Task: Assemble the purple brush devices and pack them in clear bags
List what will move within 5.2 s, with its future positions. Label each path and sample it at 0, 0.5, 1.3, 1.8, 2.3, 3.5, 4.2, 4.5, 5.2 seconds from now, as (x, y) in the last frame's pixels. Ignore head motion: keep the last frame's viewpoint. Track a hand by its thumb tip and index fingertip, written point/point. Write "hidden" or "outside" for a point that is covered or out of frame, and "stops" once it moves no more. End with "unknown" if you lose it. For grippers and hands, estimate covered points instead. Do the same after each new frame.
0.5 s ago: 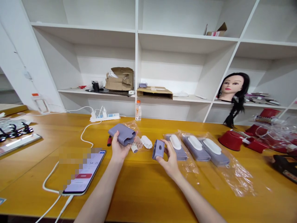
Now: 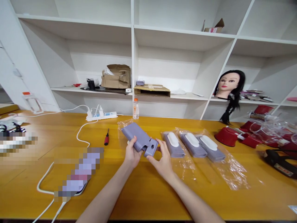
purple device body: (135, 136) (136, 137) (138, 136) stops
small purple end cap: (151, 147) (152, 148) (152, 150) (152, 153) (153, 153) (151, 154) (151, 155) (153, 153) (154, 154)
left hand: (136, 136)/(140, 132) (138, 139)/(140, 133) (143, 137)/(140, 135) (144, 138)/(139, 134) (143, 138)/(139, 135) (142, 138)/(140, 136) (143, 139)/(140, 136) (142, 139)/(139, 135) (144, 140)/(142, 139)
right hand: (149, 155)/(155, 139) (149, 155)/(155, 140) (160, 142)/(147, 151) (159, 143)/(146, 156) (161, 143)/(147, 156) (159, 145)/(145, 157) (158, 146)/(145, 157) (154, 150)/(147, 158) (151, 161)/(148, 157)

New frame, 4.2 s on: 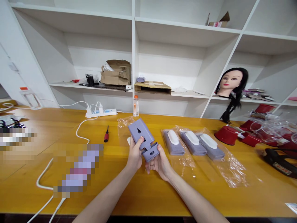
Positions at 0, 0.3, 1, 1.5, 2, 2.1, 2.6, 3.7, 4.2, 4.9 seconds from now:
purple device body: (141, 134) (140, 134) (140, 135) (142, 136) (143, 138) (144, 139) (142, 138) (137, 140) (141, 144) (145, 141)
small purple end cap: (152, 153) (154, 151) (156, 153) (155, 152) (155, 152) (156, 152) (156, 149) (149, 154) (150, 163) (149, 157)
left hand: (143, 137)/(141, 134) (143, 137)/(140, 133) (145, 138)/(142, 137) (147, 140)/(142, 138) (148, 142)/(144, 138) (149, 144)/(144, 139) (148, 142)/(145, 139) (140, 139)/(145, 134) (143, 147)/(150, 140) (146, 138)/(144, 135)
right hand: (159, 144)/(145, 155) (155, 148)/(148, 155) (152, 159)/(148, 154) (152, 155)/(149, 156) (149, 155)/(148, 157) (150, 155)/(149, 157) (151, 152)/(150, 152) (152, 156)/(153, 142) (152, 161)/(150, 150) (150, 158)/(150, 147)

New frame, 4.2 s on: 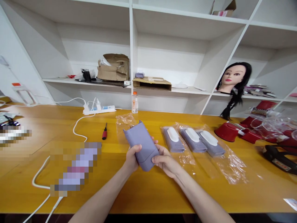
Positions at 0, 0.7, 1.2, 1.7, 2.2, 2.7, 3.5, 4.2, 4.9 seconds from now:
purple device body: (140, 142) (145, 139) (147, 141) (148, 140) (147, 140) (147, 142) (145, 142) (134, 134) (142, 140)
small purple end cap: (149, 162) (148, 156) (151, 157) (151, 157) (151, 156) (150, 159) (151, 158) (145, 147) (150, 156)
left hand: (142, 145)/(149, 138) (145, 136)/(143, 132) (148, 140)/(145, 135) (149, 142)/(146, 138) (147, 141)/(144, 136) (150, 142)/(147, 138) (146, 139)/(144, 137) (136, 132)/(135, 131) (144, 137)/(142, 136)
right hand: (152, 160)/(150, 148) (149, 156)/(150, 145) (148, 161)/(148, 150) (148, 162)/(148, 155) (147, 163)/(146, 153) (146, 164)/(145, 153) (148, 166)/(146, 151) (142, 159)/(153, 137) (149, 158)/(149, 149)

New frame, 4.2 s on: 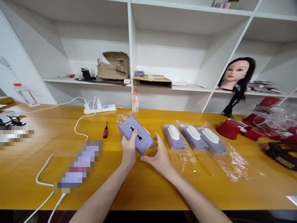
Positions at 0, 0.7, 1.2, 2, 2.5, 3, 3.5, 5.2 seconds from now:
purple device body: (134, 133) (143, 138) (145, 140) (144, 140) (122, 127) (123, 129) (136, 133) (144, 144)
small purple end cap: (146, 146) (150, 154) (151, 156) (150, 156) (133, 139) (132, 140) (143, 145) (148, 158)
white oval brush attachment: hidden hidden hidden hidden (144, 132) (142, 131) (152, 125) (149, 138)
left hand: (136, 130)/(135, 129) (144, 135)/(142, 134) (147, 138)/(145, 134) (144, 135)/(143, 134) (122, 124)/(122, 124) (123, 124)/(122, 124) (131, 128)/(135, 128) (140, 134)/(146, 133)
right hand: (142, 158)/(154, 135) (150, 156)/(150, 148) (148, 162)/(146, 153) (147, 163)/(144, 152) (145, 152)/(145, 142) (144, 136)/(145, 131) (152, 129)/(154, 123) (150, 133)/(150, 130)

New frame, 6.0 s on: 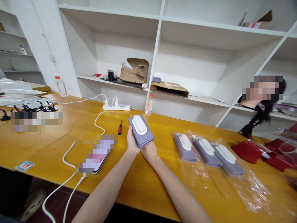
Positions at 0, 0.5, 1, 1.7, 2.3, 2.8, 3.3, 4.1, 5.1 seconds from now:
purple device body: (141, 131) (155, 145) (159, 158) (156, 164) (155, 163) (156, 164) (157, 164) hidden (153, 156)
small purple end cap: (146, 141) (150, 161) (145, 169) (142, 172) (142, 172) (143, 174) (144, 174) hidden (143, 169)
white oval brush attachment: (139, 125) (156, 142) (160, 157) (155, 164) (154, 163) (156, 163) (157, 164) hidden (154, 154)
small white roller: (159, 141) (168, 142) (173, 142) (174, 151) (174, 149) (174, 151) (175, 150) hidden (166, 140)
translucent pink cap: (146, 136) (146, 136) (146, 136) (146, 136) (146, 136) (146, 136) (146, 136) hidden (165, 138)
left hand: (131, 125)/(139, 122) (151, 132)/(158, 135) (160, 146)/(164, 147) (159, 151)/(165, 147) (159, 150)/(164, 144) (161, 150)/(165, 148) (162, 151)/(166, 149) unknown

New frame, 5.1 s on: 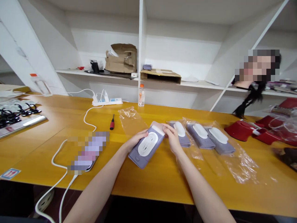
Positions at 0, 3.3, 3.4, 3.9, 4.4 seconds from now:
purple device body: (147, 146) (158, 135) (156, 138) (154, 145) (156, 140)
small purple end cap: (137, 160) (166, 144) (165, 146) (165, 151) (166, 148)
white oval brush attachment: (148, 144) (158, 127) (156, 130) (152, 138) (155, 134)
translucent pink cap: (158, 128) (146, 124) (144, 127) (139, 138) (144, 132)
left hand: (149, 133)/(153, 130) (140, 135)/(139, 132) (139, 133)/(138, 132) (137, 128)/(138, 130) (139, 128)/(141, 129)
right hand: (164, 127)/(160, 124) (165, 127)/(160, 129) (162, 129)/(159, 131) (158, 135)/(156, 138) (160, 132)/(158, 132)

